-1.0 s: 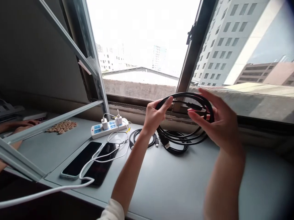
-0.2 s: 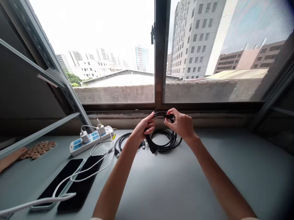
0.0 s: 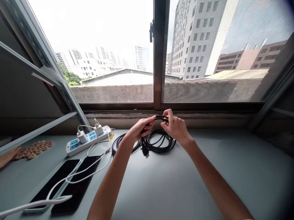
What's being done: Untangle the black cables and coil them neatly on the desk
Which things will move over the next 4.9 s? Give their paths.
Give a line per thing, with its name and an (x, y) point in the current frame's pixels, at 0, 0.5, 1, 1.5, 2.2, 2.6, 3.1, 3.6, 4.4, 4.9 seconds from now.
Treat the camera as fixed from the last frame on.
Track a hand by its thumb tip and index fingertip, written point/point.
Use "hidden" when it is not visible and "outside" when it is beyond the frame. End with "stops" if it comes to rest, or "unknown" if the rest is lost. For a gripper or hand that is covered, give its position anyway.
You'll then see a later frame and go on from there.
thick black coiled cable: (158, 133) (152, 132) (149, 134) (158, 128) (160, 136) (160, 138) (157, 141) (156, 143) stops
left hand: (156, 116)/(148, 126) (153, 111)/(151, 122) (160, 119)/(155, 125) (156, 123)/(150, 124) (150, 132)/(150, 136) (149, 137)/(148, 136) (173, 159)/(162, 134) (163, 133)/(158, 134) (142, 137)/(139, 139) (138, 135)/(136, 140)
right hand: (166, 122)/(164, 116) (165, 120)/(161, 112) (165, 124)/(157, 112) (169, 115)/(168, 118) (167, 127)/(164, 124) (166, 132)/(164, 128) (167, 131)/(165, 127) (169, 125)/(166, 122) (173, 121)/(171, 120) (170, 122)/(169, 121)

